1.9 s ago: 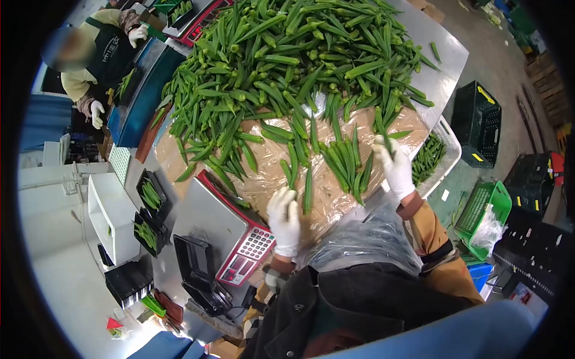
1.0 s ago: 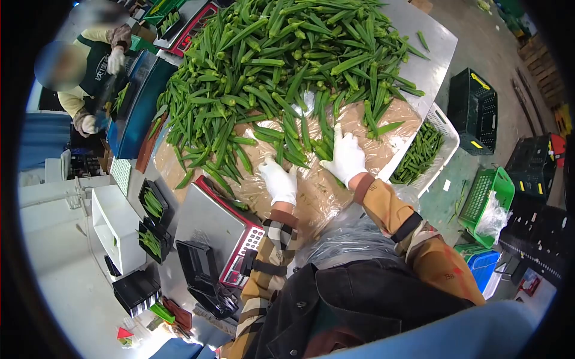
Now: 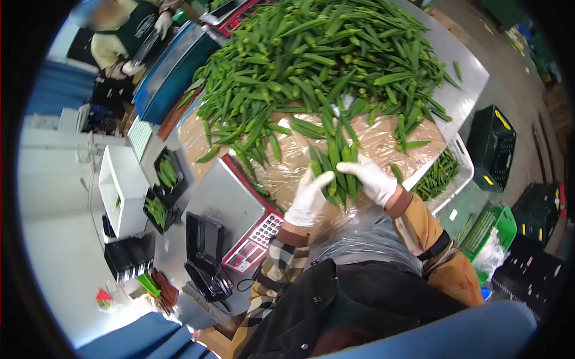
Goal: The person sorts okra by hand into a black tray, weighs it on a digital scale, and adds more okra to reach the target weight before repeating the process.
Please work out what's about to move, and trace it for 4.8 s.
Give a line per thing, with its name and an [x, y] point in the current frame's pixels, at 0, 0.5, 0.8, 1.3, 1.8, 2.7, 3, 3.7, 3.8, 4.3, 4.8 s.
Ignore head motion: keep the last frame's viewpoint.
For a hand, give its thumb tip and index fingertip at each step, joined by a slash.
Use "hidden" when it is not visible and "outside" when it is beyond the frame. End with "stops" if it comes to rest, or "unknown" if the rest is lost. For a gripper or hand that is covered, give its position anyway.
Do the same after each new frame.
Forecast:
black plastic tray: [204, 241] [204, 241] [204, 241] [204, 241] [198, 237] [163, 170] [163, 170] [163, 170] [163, 170] [163, 170] hidden
black plastic tray: [208, 281] [208, 281] [208, 281] [208, 281] [208, 281] [208, 281] [207, 276] [203, 236] [205, 231] stops
bunch of okra: [335, 169] [215, 222] [202, 241] [205, 243] [201, 238] [160, 172] [160, 172] [160, 172] [160, 172] [160, 172] hidden
few okra pods: hidden hidden hidden hidden [397, 167] [343, 173] [345, 171] [424, 135] [442, 113] [444, 91] [498, 183]
left hand: [332, 173]/[328, 156] [207, 234]/[200, 215] [195, 249]/[186, 234] [175, 282]/[173, 277] [201, 263]/[202, 260] [168, 233]/[161, 230] [214, 278]/[216, 280] [214, 253]/[210, 251] [221, 249]/[213, 244] [291, 165]/[288, 154] [409, 106]/[403, 101]
right hand: [340, 165]/[336, 152] [207, 224]/[205, 217] [198, 244]/[201, 236] [400, 159]/[397, 155] [393, 175]/[396, 166] [348, 182]/[349, 170] [349, 183]/[351, 164] [426, 122]/[426, 122] [437, 103]/[437, 104] [437, 86]/[436, 87] [495, 173]/[494, 174]

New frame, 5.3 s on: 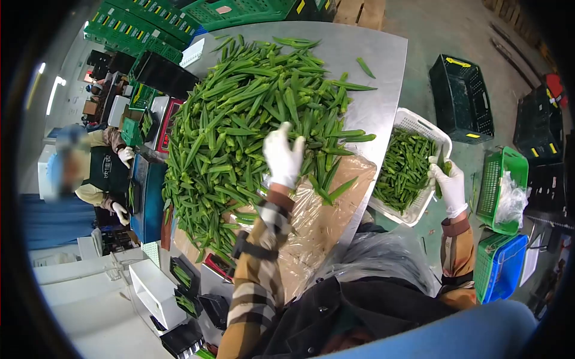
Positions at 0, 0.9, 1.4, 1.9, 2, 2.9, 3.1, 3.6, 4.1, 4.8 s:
bunch of okra: hidden hidden [275, 236] [280, 234] [283, 230] [279, 213] [282, 210] [277, 242] [212, 307] [219, 312]
few okra pods: [442, 171] [326, 198] hidden hidden hidden hidden hidden hidden hidden hidden
left hand: [301, 141]/[287, 124] [318, 250]/[307, 228] [260, 267]/[250, 261] [270, 252]/[267, 244] [272, 253]/[268, 245] [264, 225]/[252, 220] [270, 223]/[255, 217] [269, 261]/[264, 249] [201, 321]/[197, 309] [218, 349]/[219, 344]
right hand: [433, 166]/[431, 161] [323, 206]/[321, 197] [305, 225]/[288, 221] [302, 224]/[297, 214] [304, 225]/[298, 213] [299, 219]/[292, 203] [298, 221]/[294, 205] [274, 253]/[274, 242] [204, 317]/[206, 305] [331, 214]/[327, 210]

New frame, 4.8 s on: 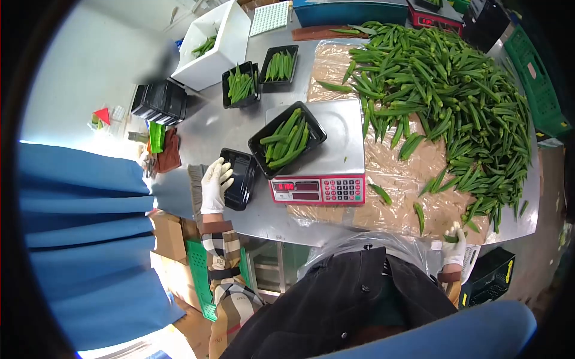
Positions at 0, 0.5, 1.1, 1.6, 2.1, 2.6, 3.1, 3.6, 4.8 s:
black plastic tray: [287, 139] [288, 128] [323, 49] [323, 49] hidden hidden hidden hidden hidden
black plastic tray: [238, 179] [238, 179] [238, 179] [236, 177] [232, 158] [304, 144] [295, 141] stops
bunch of okra: [286, 141] [288, 128] [323, 47] [323, 47] hidden hidden hidden hidden hidden
few okra pods: [449, 238] [425, 217] [441, 231] [463, 255] [483, 231] [428, 182] hidden hidden hidden
left hand: [218, 164]/[222, 160] [269, 153]/[271, 149] [267, 85]/[269, 83] [246, 178]/[245, 179] [235, 162]/[234, 158] [345, 169]/[348, 155] [402, 168]/[408, 155] [447, 170]/[460, 152] [416, 201]/[424, 183]
right hand: [459, 227]/[457, 222] [435, 211]/[431, 205] [434, 228]/[434, 225] [460, 259]/[466, 258] [482, 226]/[484, 227] [423, 197]/[436, 177] [474, 190]/[483, 176] [435, 192]/[429, 177] [438, 201]/[460, 197]

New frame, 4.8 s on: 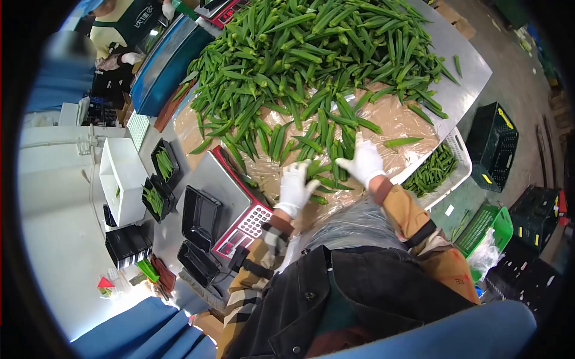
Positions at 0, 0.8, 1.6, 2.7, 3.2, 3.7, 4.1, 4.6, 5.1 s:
black plastic tray: [201, 216] [201, 216] [201, 216] [201, 216] [196, 207] [171, 165] stops
black plastic tray: [199, 263] [199, 263] [199, 263] [199, 263] [199, 263] [199, 263] [199, 263] [199, 261] [204, 217]
bunch of okra: [331, 166] [331, 169] [252, 193] [200, 217] [196, 208] [168, 166] stops
few okra pods: hidden hidden hidden [309, 199] [309, 199] [309, 199] [307, 199] [329, 192] [347, 182]
left hand: [316, 181]/[308, 161] [303, 170]/[308, 161] [237, 214]/[223, 185] [182, 267]/[182, 260] [196, 236]/[198, 232] [172, 180]/[177, 180] [172, 236]/[169, 233] [201, 261]/[208, 261] [218, 243]/[212, 234]
right hand: [340, 161]/[362, 133] [356, 166]/[349, 159] [239, 204]/[235, 185] [366, 170]/[362, 166] [335, 182]/[331, 178] [345, 184]/[342, 178] [313, 206]/[309, 191] [326, 202]/[325, 190] [346, 193]/[344, 176]

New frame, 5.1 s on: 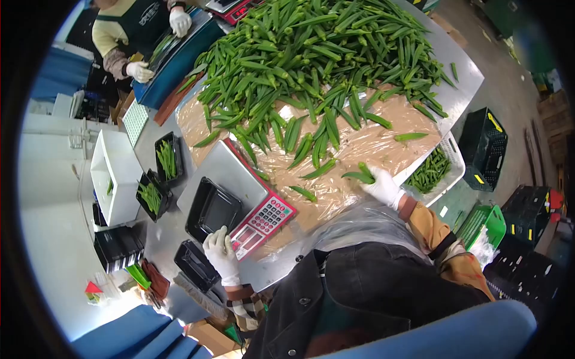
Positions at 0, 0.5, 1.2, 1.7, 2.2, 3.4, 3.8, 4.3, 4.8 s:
black plastic tray: [213, 211] [214, 210] [214, 210] [214, 210] [214, 210] [214, 210] [191, 213] [221, 219] [221, 219]
bunch of okra: hidden [315, 142] [310, 138] [319, 136] [314, 123] [197, 214] [179, 225] [219, 209] [215, 218]
few okra pods: [361, 174] [404, 136] [352, 110] [371, 119] [328, 126] [256, 192] [203, 207] hidden hidden
left hand: [228, 238]/[223, 229] [309, 196]/[308, 185] [299, 155]/[290, 141] [326, 153]/[308, 139] [303, 140]/[290, 126] [205, 220]/[193, 208] [177, 236]/[166, 227] [221, 219]/[212, 207] [219, 229]/[204, 225]
right hand: [363, 183]/[360, 167] [410, 144]/[411, 133] [359, 118]/[364, 103] [376, 130]/[382, 107] [337, 135]/[340, 111] [248, 204]/[246, 198] [201, 221]/[200, 213] [233, 198]/[230, 188] [280, 191]/[289, 190]

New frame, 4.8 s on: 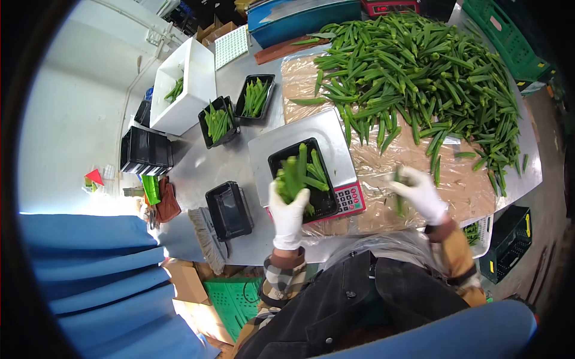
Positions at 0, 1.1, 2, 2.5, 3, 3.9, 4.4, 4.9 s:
black plastic tray: [304, 180] [304, 180] [304, 180] [304, 180] [320, 170] [326, 164] [318, 155] [251, 97]
bunch of okra: [298, 177] [300, 181] [300, 181] [300, 181] [318, 168] [322, 164] [315, 156] [250, 96]
left hand: [307, 190]/[292, 178] [262, 194]/[249, 180] [234, 216]/[231, 208] [270, 210]/[266, 202] [313, 202]/[307, 192] [321, 202]/[312, 188] [307, 190]/[305, 177] [245, 115]/[246, 117]
right hand: [390, 185]/[397, 188] [338, 184]/[333, 182] [394, 201]/[390, 196] [388, 202]/[384, 196] [437, 177]/[445, 170] [432, 161]/[439, 159] [353, 174]/[355, 151] [386, 192]/[385, 180]

